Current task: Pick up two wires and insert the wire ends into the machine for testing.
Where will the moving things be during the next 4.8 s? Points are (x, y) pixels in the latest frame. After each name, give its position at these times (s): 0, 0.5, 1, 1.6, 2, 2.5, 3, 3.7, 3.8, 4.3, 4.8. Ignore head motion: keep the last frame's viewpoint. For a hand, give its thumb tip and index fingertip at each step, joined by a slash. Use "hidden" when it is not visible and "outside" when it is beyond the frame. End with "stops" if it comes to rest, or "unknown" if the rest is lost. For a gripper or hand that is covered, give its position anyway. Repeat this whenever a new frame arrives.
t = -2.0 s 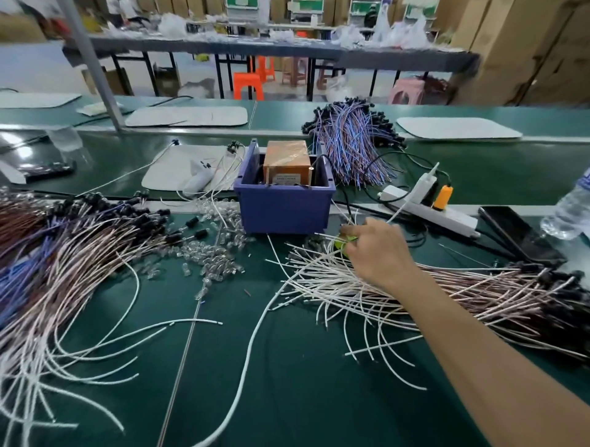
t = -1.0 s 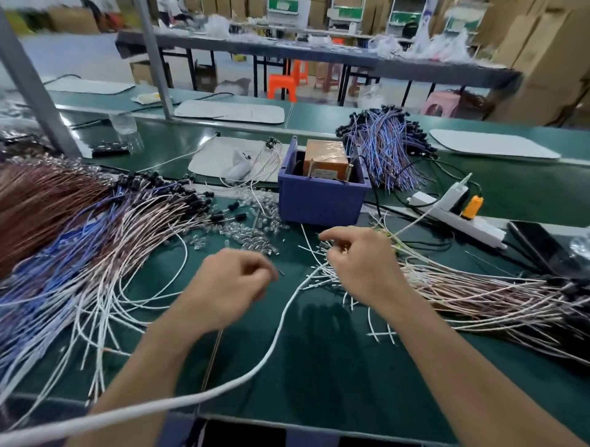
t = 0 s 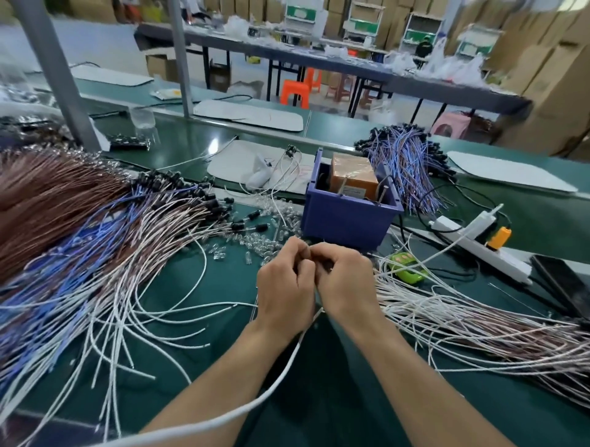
white and brown wire pair with black socket: hidden hidden (207, 232) (223, 198) (251, 184) (349, 213) (354, 250) (392, 224) (387, 229) (427, 232) (420, 242)
left hand: (303, 262)/(310, 265) (263, 231)/(268, 233) (201, 238)/(203, 237) (201, 209)/(208, 197) (194, 191)/(204, 183) (326, 207)/(332, 207) (354, 247)/(350, 247) (348, 239)/(344, 251) (345, 242)/(340, 254) (404, 296)/(398, 293) (392, 332)/(409, 337)
right hand: (313, 263)/(299, 255) (271, 244)/(257, 239) (223, 238)/(201, 228) (240, 189)/(234, 194) (291, 191)/(287, 194) (370, 217)/(358, 204) (353, 253)/(343, 250) (357, 238)/(345, 230) (351, 243)/(338, 236) (388, 226)/(380, 235) (380, 235)/(368, 242)

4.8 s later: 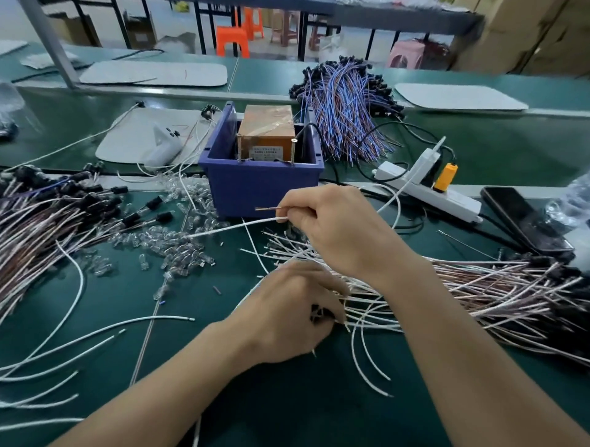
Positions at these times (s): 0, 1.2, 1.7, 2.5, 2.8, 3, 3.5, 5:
white and brown wire pair with black socket: (341, 207) (327, 219) (317, 220) (299, 221) (298, 223) (298, 222) (296, 181) (302, 211)
left hand: (325, 318)/(344, 322) (310, 294)/(331, 297) (227, 195)/(222, 192) (206, 180)/(220, 191) (245, 203)/(253, 198) (215, 179)/(221, 180) (202, 158)/(210, 138) (213, 172)/(217, 179)
right hand: (291, 207)/(279, 219) (291, 220)/(277, 221) (296, 220)/(281, 225) (299, 221)/(291, 211) (295, 221)/(281, 221) (321, 183)/(307, 174) (324, 115)/(311, 144) (319, 155)/(318, 163)

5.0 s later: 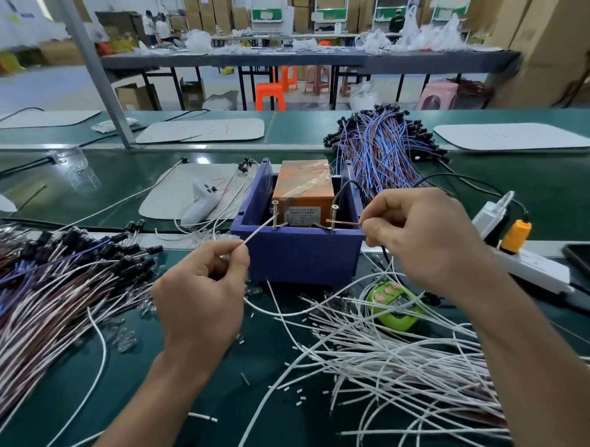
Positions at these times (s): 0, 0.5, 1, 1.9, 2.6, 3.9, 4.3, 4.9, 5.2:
white and brown wire pair with black socket: (346, 290) (352, 290) (350, 289) (352, 293) (324, 287) (328, 282) stops
left hand: (245, 244)/(249, 253) (242, 244)/(242, 241) (240, 242)/(244, 246) (240, 244)/(237, 231) (227, 250)/(226, 252) (243, 244)/(241, 247) (237, 243)/(239, 249) stops
right hand: (364, 222)/(363, 233) (356, 230)/(359, 237) (361, 223)/(366, 234) (368, 224)/(371, 225) (338, 228)/(345, 226) (366, 228)/(366, 225) (372, 222)/(371, 224) (372, 221)/(370, 221) (374, 220)/(373, 219)

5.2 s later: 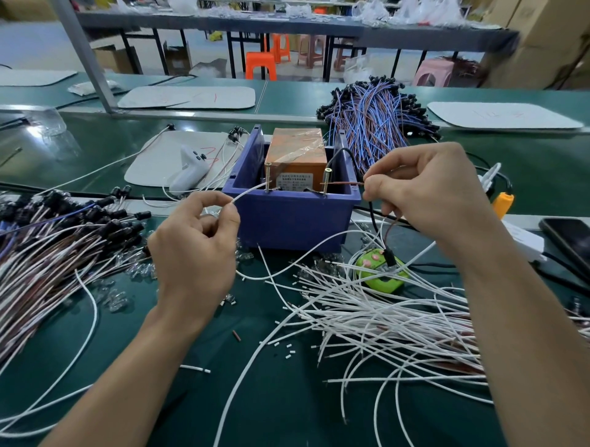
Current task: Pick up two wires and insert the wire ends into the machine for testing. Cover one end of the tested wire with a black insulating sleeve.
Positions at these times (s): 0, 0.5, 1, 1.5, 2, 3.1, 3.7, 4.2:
white and brown wire pair with black socket: (318, 244) (319, 242) (318, 243) (317, 247) (217, 324) (187, 246) (402, 266) (427, 274)
left hand: (229, 202)/(229, 210) (228, 204)/(230, 210) (237, 208)/(238, 212) (246, 214)/(252, 217) (156, 183)/(153, 187) (115, 193)/(188, 211) (296, 326)/(302, 301) (324, 287)/(342, 288)
right hand: (367, 184)/(365, 182) (374, 181)/(375, 179) (357, 199)/(357, 196) (332, 200)/(325, 202) (205, 247)/(197, 269) (217, 147)/(200, 154) (426, 180)/(452, 191) (485, 212)/(488, 226)

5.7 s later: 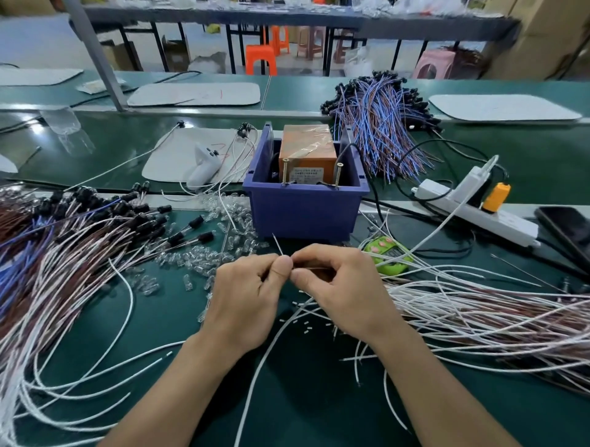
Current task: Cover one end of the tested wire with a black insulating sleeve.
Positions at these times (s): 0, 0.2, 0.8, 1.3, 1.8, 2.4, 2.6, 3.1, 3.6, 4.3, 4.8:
white and brown wire pair with black socket: (318, 268) (330, 271) (332, 274) (358, 252) (357, 254) (358, 252) (355, 253) (363, 253) (372, 255) (405, 261) (406, 262)
small clear bulb: hidden hidden hidden hidden hidden (293, 271) (292, 271) (269, 259) hidden hidden hidden
left hand: (286, 254)/(277, 286) (292, 247)/(300, 284) (292, 257)/(290, 289) (296, 250)/(286, 289) (291, 249)/(286, 283) (288, 251)/(269, 291) (282, 250)/(272, 290) (258, 235)/(249, 274) (295, 265)/(295, 235) (240, 247)/(237, 248) (254, 250)/(246, 255)
right hand: (293, 271)/(287, 264) (293, 268)/(287, 267) (294, 277)/(288, 275) (291, 279)/(287, 287) (293, 279)/(299, 289) (291, 277)/(295, 292) (289, 281)/(298, 297) (303, 274)/(307, 281) (296, 279)/(296, 273) (318, 286)/(321, 270) (316, 289)/(322, 272)

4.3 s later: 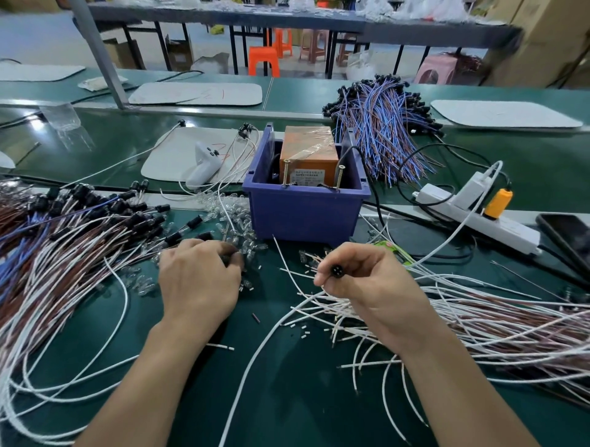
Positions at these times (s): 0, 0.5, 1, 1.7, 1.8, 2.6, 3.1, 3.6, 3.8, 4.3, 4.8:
small clear bulb: hidden hidden (227, 255) (312, 273) (311, 273) (298, 266) (310, 266) (314, 269) (311, 272) stops
left hand: (238, 249)/(235, 250) (252, 252)/(244, 257) (239, 245)/(238, 241) (303, 275)/(309, 258) (303, 275)/(308, 258) (297, 265)/(300, 265) (305, 268)/(306, 262) (308, 268)/(307, 264) (307, 273)/(306, 268) (309, 277)/(312, 259) (309, 274)/(314, 259)
right hand: (317, 291)/(320, 275) (315, 294)/(321, 276) (315, 285)/(317, 269) (320, 271)/(298, 256) (321, 271)/(300, 258) (305, 276)/(294, 261) (316, 276)/(310, 255) (313, 283)/(321, 262) (314, 284)/(321, 270) (307, 280)/(319, 273) (309, 283)/(318, 275)

